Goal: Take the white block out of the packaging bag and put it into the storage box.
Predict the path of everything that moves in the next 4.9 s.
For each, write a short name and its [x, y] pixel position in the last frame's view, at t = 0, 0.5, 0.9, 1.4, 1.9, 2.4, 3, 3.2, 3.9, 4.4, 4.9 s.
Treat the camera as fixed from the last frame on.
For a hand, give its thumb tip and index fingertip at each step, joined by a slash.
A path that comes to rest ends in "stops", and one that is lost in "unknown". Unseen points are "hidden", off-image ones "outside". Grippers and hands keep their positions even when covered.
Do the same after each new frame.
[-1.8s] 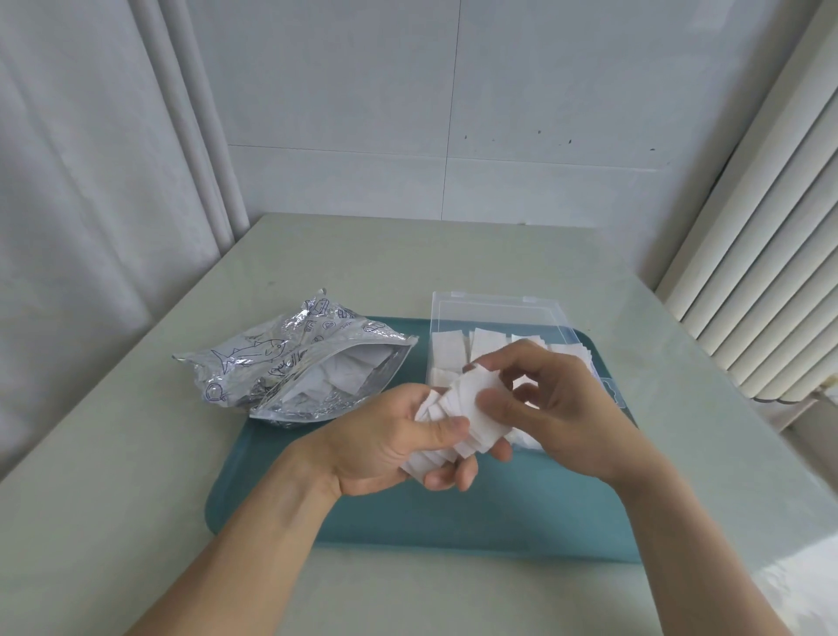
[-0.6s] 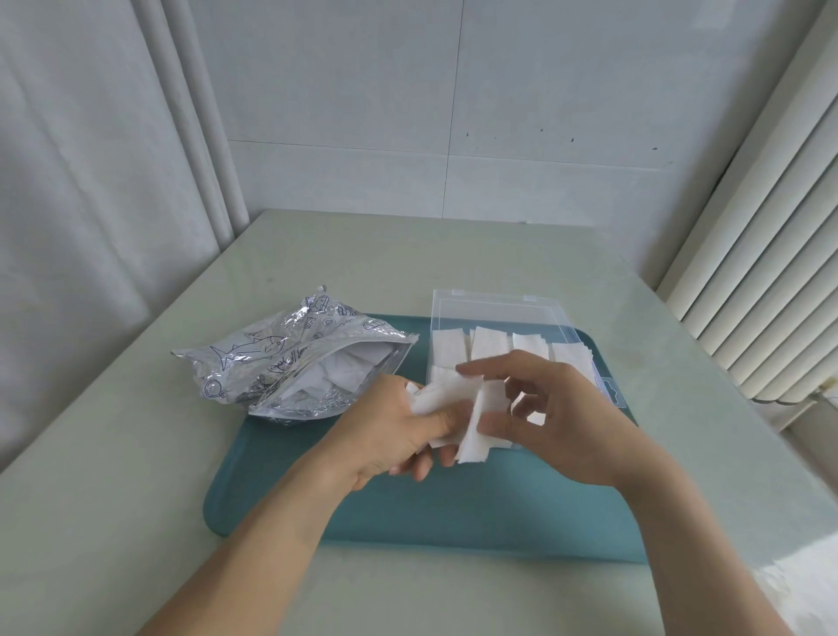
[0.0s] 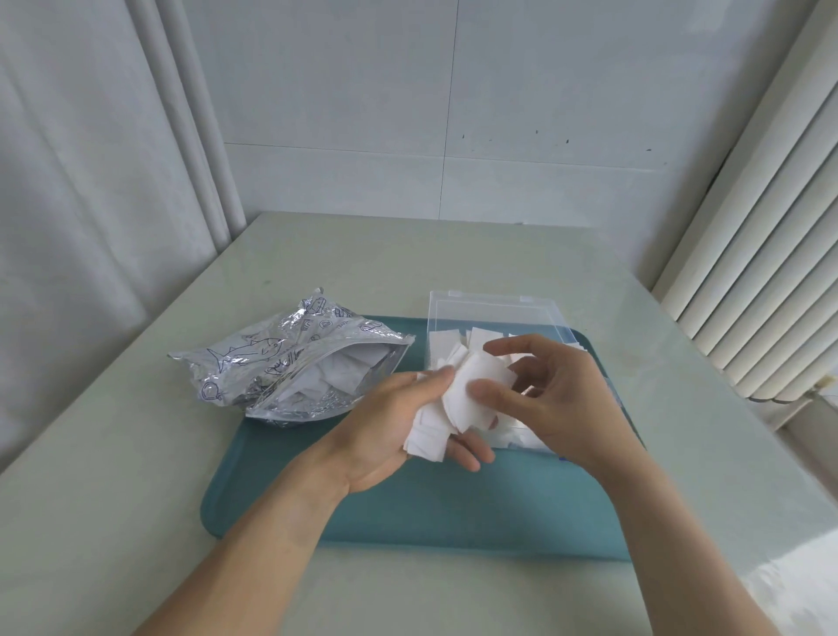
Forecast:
stack of white pads: [458, 400] [466, 415] [442, 424] [444, 432] [469, 436] [496, 454] [591, 383] [545, 412] [534, 428] stops
left hand: [462, 370]/[499, 404] [453, 353]/[501, 399] [479, 401]/[497, 394] [497, 423]/[511, 401] [533, 434]/[547, 428] [545, 456]/[550, 421] [527, 405]/[526, 387] [494, 382]/[514, 382] [500, 394]/[506, 389] [302, 354]/[273, 363] [275, 321]/[270, 350]
right hand: [474, 387]/[485, 358] [493, 409]/[497, 390] [419, 491]/[422, 330] [422, 496]/[426, 365] [433, 492]/[439, 359] [500, 503]/[485, 346] [592, 368]/[585, 357] [558, 402]/[556, 377] [525, 424]/[517, 409] [355, 380]/[361, 391] [329, 369]/[327, 363]

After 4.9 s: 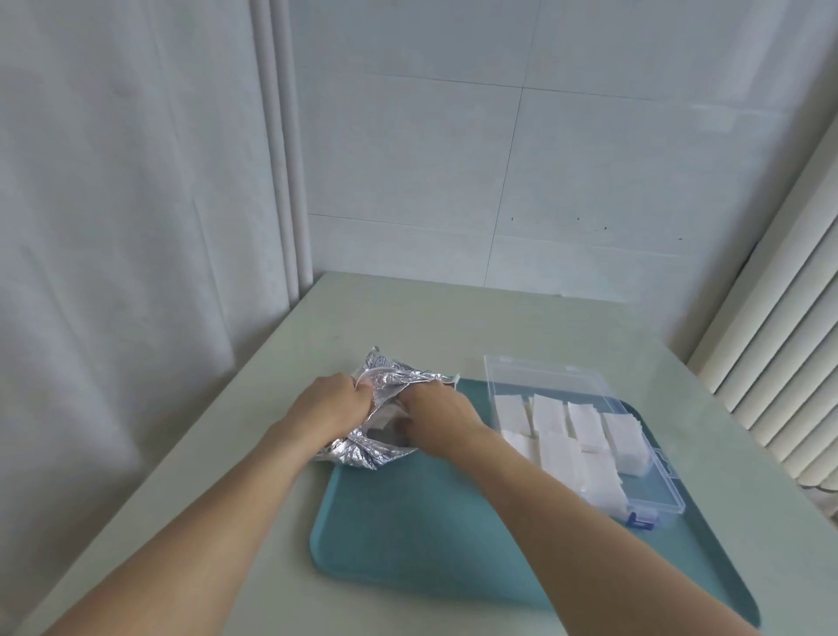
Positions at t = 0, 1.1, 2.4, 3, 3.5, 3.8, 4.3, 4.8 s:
silver foil packaging bag: [373, 409] [405, 426] [435, 430] stops
stack of white pads: hidden [509, 400] [565, 448] [554, 460] [556, 506] [563, 516] [542, 469] [538, 472]
left hand: [364, 376]/[352, 401] [458, 399]/[440, 372] [559, 476]/[572, 468] [566, 461]/[583, 461] [576, 453]/[612, 502] [593, 496]/[600, 527] [574, 457]/[595, 464] [568, 435]/[579, 455]
right hand: [407, 423]/[404, 417] [523, 401]/[514, 397] [582, 441]/[565, 423] [590, 411]/[585, 429] [562, 475]/[569, 473] [588, 477]/[583, 468] [570, 438]/[562, 430] [541, 468]/[532, 423]

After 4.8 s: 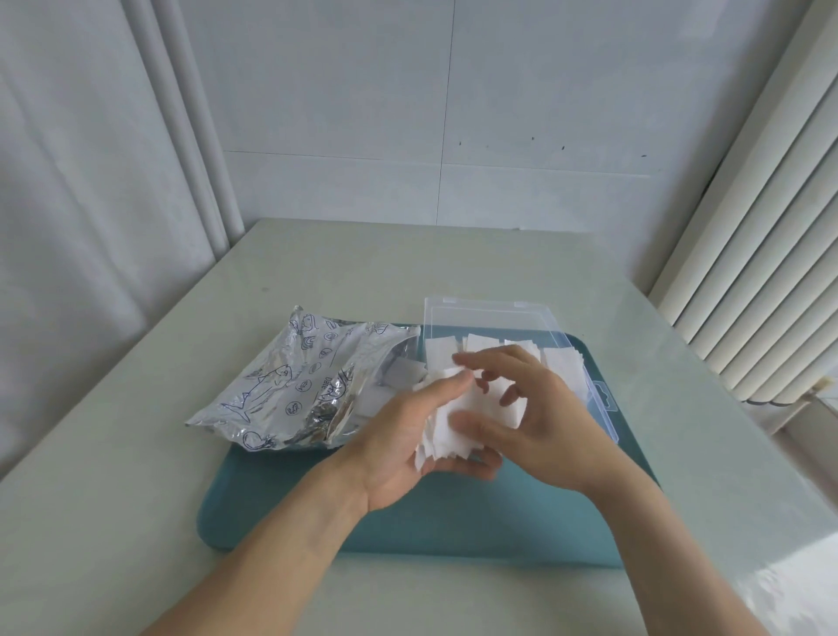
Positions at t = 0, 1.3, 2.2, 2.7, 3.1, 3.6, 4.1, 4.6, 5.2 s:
stack of white pads: [452, 420] [442, 433] [430, 414] [433, 423] [435, 430] [432, 421] [440, 451] [438, 461] [437, 477]
small stack of white pads: hidden hidden [537, 363] [529, 379] [509, 383] [483, 387] [465, 414] [458, 415] [465, 428]
left hand: [481, 376]/[501, 396] [456, 356]/[509, 410] [457, 366]/[474, 375] [463, 375]/[484, 391] [467, 367]/[486, 391] [475, 374]/[476, 379] [508, 428]/[512, 422] [508, 448]/[507, 458] [499, 477]/[493, 491]
right hand: [454, 415]/[449, 366] [457, 419]/[470, 406] [535, 358]/[524, 359] [508, 366]/[510, 379] [509, 370]/[501, 384] [494, 374]/[498, 373] [445, 496]/[436, 356] [456, 466]/[425, 374] [478, 465]/[442, 392]

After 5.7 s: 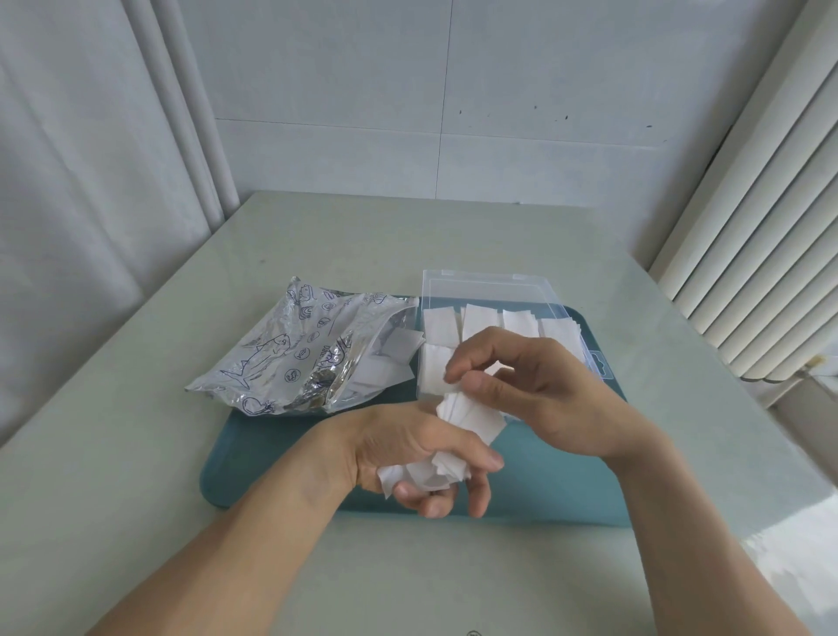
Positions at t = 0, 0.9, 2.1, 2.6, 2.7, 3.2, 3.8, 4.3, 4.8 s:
stack of white pads: [429, 462] [438, 435] [417, 388] [421, 394] [425, 395] [434, 399] [431, 400] [426, 396] [427, 404]
small stack of white pads: [471, 413] [538, 324] [534, 376] [531, 385] stops
left hand: [497, 468]/[476, 472] [499, 424]/[498, 438] [453, 348]/[467, 351] [458, 346]/[475, 351] [453, 347]/[478, 347] [465, 362]/[484, 355] [461, 366]/[480, 367] [456, 357]/[475, 357] [457, 326]/[499, 358]
right hand: [466, 378]/[459, 385] [542, 310]/[540, 312] [530, 399]/[515, 372] [515, 397]/[514, 370] [520, 394]/[514, 371] [543, 374]/[551, 368] [526, 374]/[532, 354] [533, 368]/[518, 354] [434, 369]/[442, 354]

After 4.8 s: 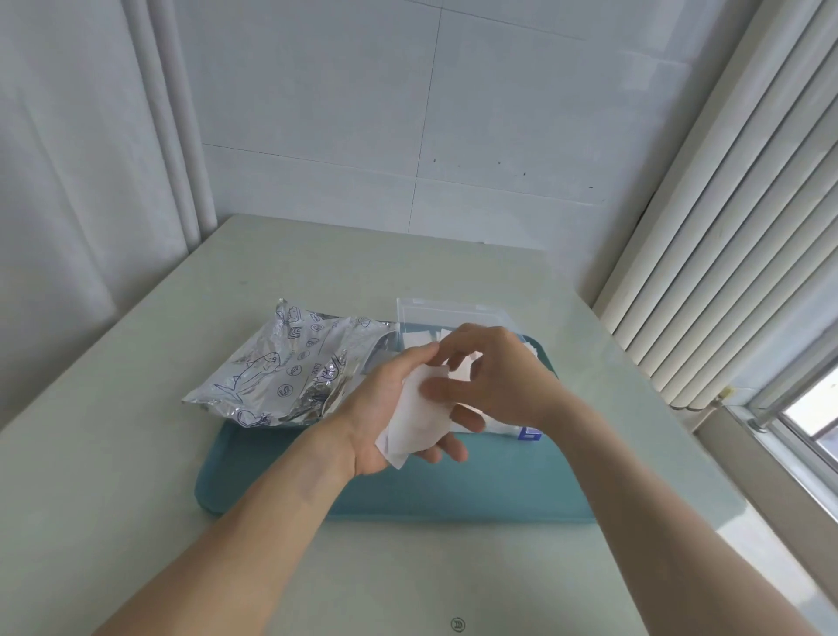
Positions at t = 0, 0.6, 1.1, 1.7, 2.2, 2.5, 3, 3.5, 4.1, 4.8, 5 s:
stack of white pads: [418, 413] [427, 377] [419, 347] [419, 350] [414, 376] [418, 386] [413, 379] [420, 367] [415, 380] [427, 391] [437, 390]
left hand: [447, 345]/[480, 374] [434, 360]/[448, 379] [411, 333]/[425, 351] [422, 329]/[444, 354] [410, 324]/[451, 351] [430, 342]/[464, 357] [405, 329]/[421, 340] [399, 337]/[417, 342] [402, 327]/[419, 339] [457, 355]/[463, 379] [472, 383]/[475, 395]
right hand: [422, 383]/[430, 370] [470, 356]/[473, 355] [435, 352]/[442, 364] [426, 330]/[415, 343] [474, 318]/[467, 328] [429, 353]/[431, 353] [434, 367]/[446, 371] [469, 345]/[461, 352] [429, 364]/[450, 375] [438, 396]/[457, 396] [431, 416]/[457, 350]

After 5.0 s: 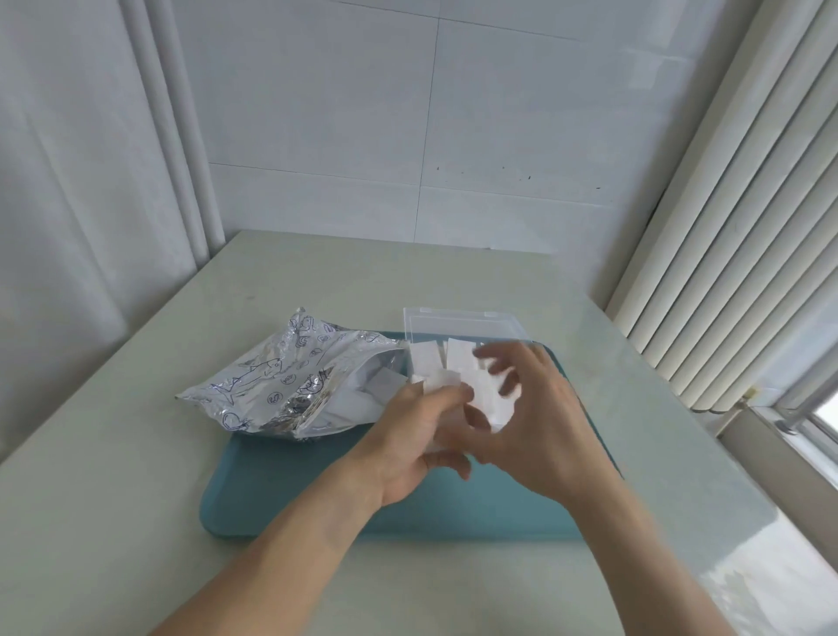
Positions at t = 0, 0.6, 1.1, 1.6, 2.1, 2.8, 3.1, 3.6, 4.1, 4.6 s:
stack of white pads: [445, 403] [514, 448] [566, 444] [561, 389] [510, 409] stops
left hand: [482, 395]/[486, 407] [567, 481]/[565, 448] [629, 466]/[624, 463] [562, 488]/[545, 471] [486, 394]/[496, 378] [505, 405]/[496, 386] [514, 410]/[489, 390] [491, 409]/[491, 376] [409, 357]/[387, 316] [281, 347]/[263, 375]
right hand: [440, 431]/[465, 361] [504, 498]/[518, 344] [561, 508]/[542, 373] [562, 380]/[559, 383] [500, 395]/[538, 397] [510, 423]/[497, 386] [503, 415]/[494, 385] [498, 418]/[480, 392] [509, 330]/[505, 330] [315, 407]/[332, 394]

